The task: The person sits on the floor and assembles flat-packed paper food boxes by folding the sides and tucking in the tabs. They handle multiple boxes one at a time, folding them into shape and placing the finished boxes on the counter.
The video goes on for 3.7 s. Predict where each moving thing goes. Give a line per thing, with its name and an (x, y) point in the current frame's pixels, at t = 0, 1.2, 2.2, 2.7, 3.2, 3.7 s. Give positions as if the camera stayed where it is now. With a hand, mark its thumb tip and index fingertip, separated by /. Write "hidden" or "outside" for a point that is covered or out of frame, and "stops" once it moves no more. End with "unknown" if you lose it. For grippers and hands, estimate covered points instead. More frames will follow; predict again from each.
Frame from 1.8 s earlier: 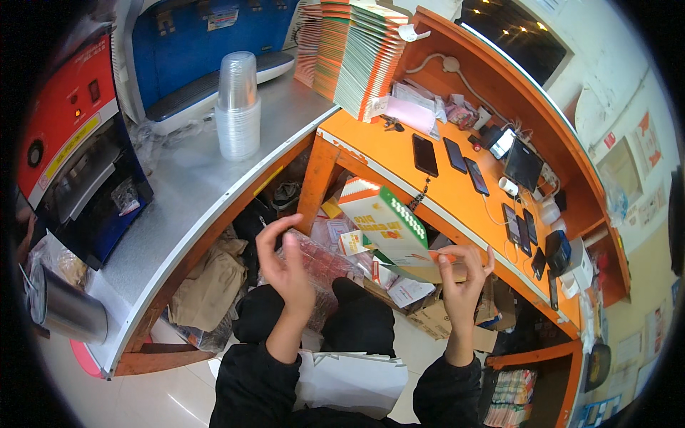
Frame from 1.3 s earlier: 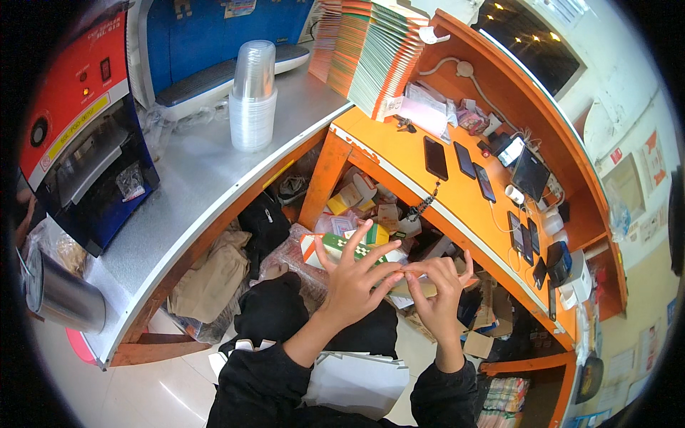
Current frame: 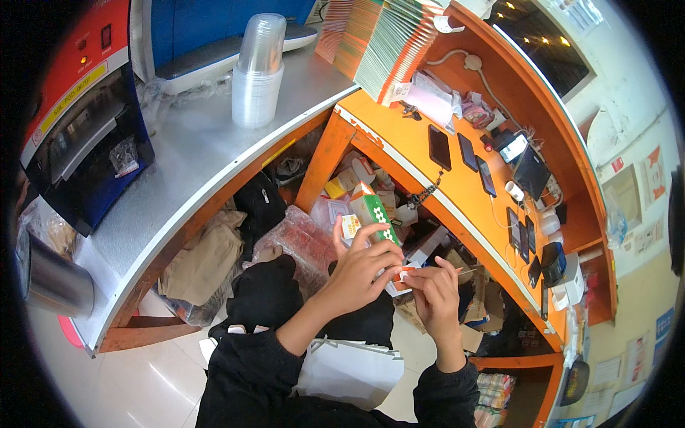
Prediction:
printed paper food box: (375, 230) (365, 225) (366, 230) (381, 237) (401, 224) (363, 210)
left hand: (397, 269)/(395, 268) (395, 268)/(393, 264) (395, 278)/(400, 271) (401, 265)/(386, 231) (382, 231)/(393, 234) (370, 227)/(367, 219)
right hand: (408, 286)/(409, 280) (408, 280)/(412, 272) (409, 287)/(411, 280) (420, 269)/(426, 259) (503, 267)/(527, 251) unknown

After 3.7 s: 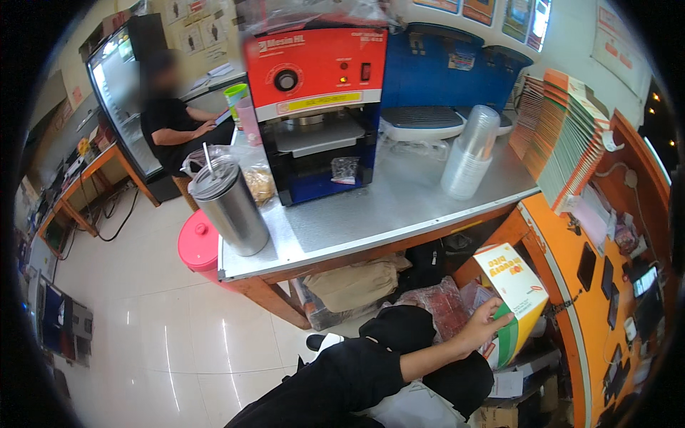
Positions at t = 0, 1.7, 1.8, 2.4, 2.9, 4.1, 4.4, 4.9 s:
printed paper food box: (512, 300) (518, 299) (518, 299) (518, 298) (519, 297) (523, 291) (519, 269) (454, 298)

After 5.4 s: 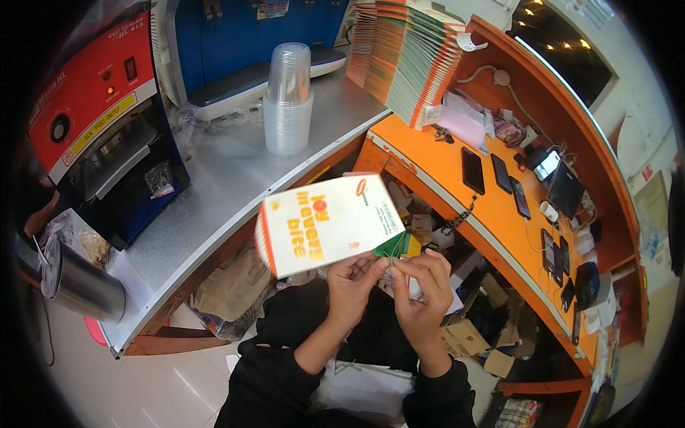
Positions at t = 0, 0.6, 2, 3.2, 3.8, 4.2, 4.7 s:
printed paper food box: (334, 227) (334, 230) (449, 311) (412, 419) (358, 362) (372, 355) (343, 321)
left hand: (383, 264)/(382, 247) (380, 260)/(372, 243) (406, 291)/(395, 285) (366, 421)/(377, 407) (353, 348)/(355, 340) (374, 337)/(377, 332) (358, 324)/(357, 319)
right hand: (393, 271)/(399, 263) (388, 269)/(392, 255) (416, 324)/(429, 317) (470, 385)/(484, 371) (377, 370)/(384, 368) (395, 339)/(401, 337) (356, 340)/(362, 322)

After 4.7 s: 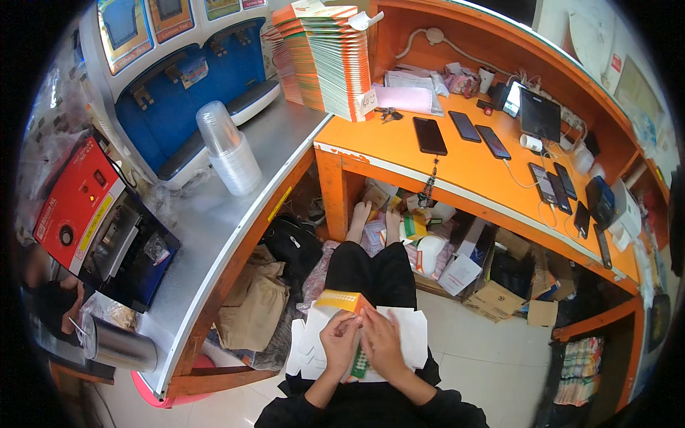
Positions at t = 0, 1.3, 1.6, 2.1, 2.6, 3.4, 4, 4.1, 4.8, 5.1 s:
printed paper food box: (345, 321) (355, 342) (354, 352) (350, 350) (347, 349) (359, 340) (346, 354) (350, 355) (344, 367) (351, 358)
flat white box blanks: (359, 345) (359, 345) (359, 359) (361, 364) (344, 390) stops
left hand: (360, 320)/(358, 316) (344, 325)/(331, 307) (344, 342)/(328, 321) (337, 353)/(338, 340) (327, 351)/(327, 342) (334, 322)/(321, 319) (349, 335)/(340, 347) (354, 341)/(345, 349) (340, 370)/(336, 359) (338, 337)/(328, 343)
right hand: (364, 335)/(362, 317) (361, 323)/(371, 302) (367, 339)/(376, 323) (339, 377)/(347, 350) (335, 371)/(334, 356) (370, 335)/(374, 329) (366, 359)/(370, 359) (367, 359)/(373, 359) (347, 365)/(342, 355) (360, 355)/(359, 349)

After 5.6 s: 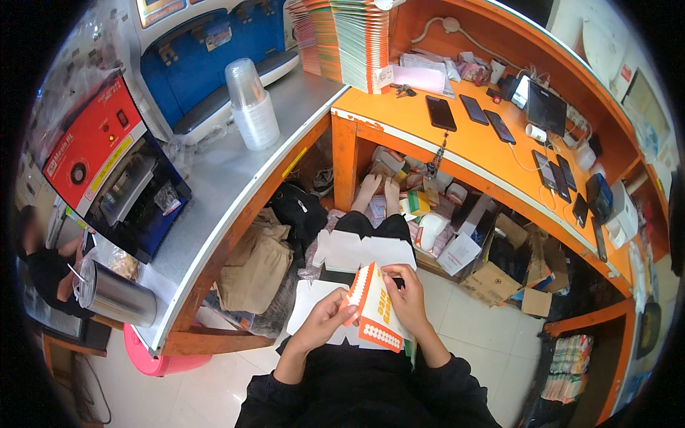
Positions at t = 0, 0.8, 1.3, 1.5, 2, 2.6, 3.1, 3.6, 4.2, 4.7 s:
printed paper food box: (375, 308) (349, 292) (346, 287) (347, 285) (376, 255) (366, 281) (360, 286) (358, 282) (379, 289) (401, 281)
left hand: (355, 304)/(355, 306) (355, 297)/(351, 294) (360, 302)/(360, 297) (366, 300)/(366, 291) (376, 298)/(369, 288) (360, 288)/(359, 282) (361, 293)/(364, 291) (367, 293)/(368, 289) (388, 307)/(390, 295) (381, 304)/(385, 293)
right hand: (385, 280)/(385, 271) (373, 303)/(379, 300) (370, 299)/(377, 296) (373, 293)/(380, 288) (363, 319)/(371, 293) (371, 300)/(380, 282) (376, 303)/(378, 297) (380, 302)/(383, 294) (392, 299)/(394, 280) (414, 274)/(443, 244)

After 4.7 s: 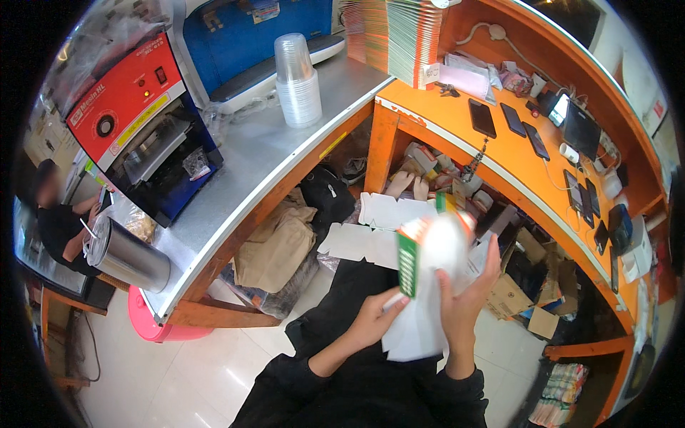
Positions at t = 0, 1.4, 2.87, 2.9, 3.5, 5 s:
printed paper food box: (428, 278) (371, 268) (347, 262) (342, 265) (339, 279) (426, 293)
left hand: (405, 299)/(409, 289) (368, 295)/(370, 281) (376, 296)/(373, 287) (375, 297)/(371, 288) (389, 304)/(389, 293) (395, 282)/(386, 277)
right hand: (443, 273)/(477, 247) (427, 304)/(430, 304) (405, 310)/(414, 303) (406, 311)/(415, 305) (405, 302)/(411, 302) (420, 305)/(429, 296)

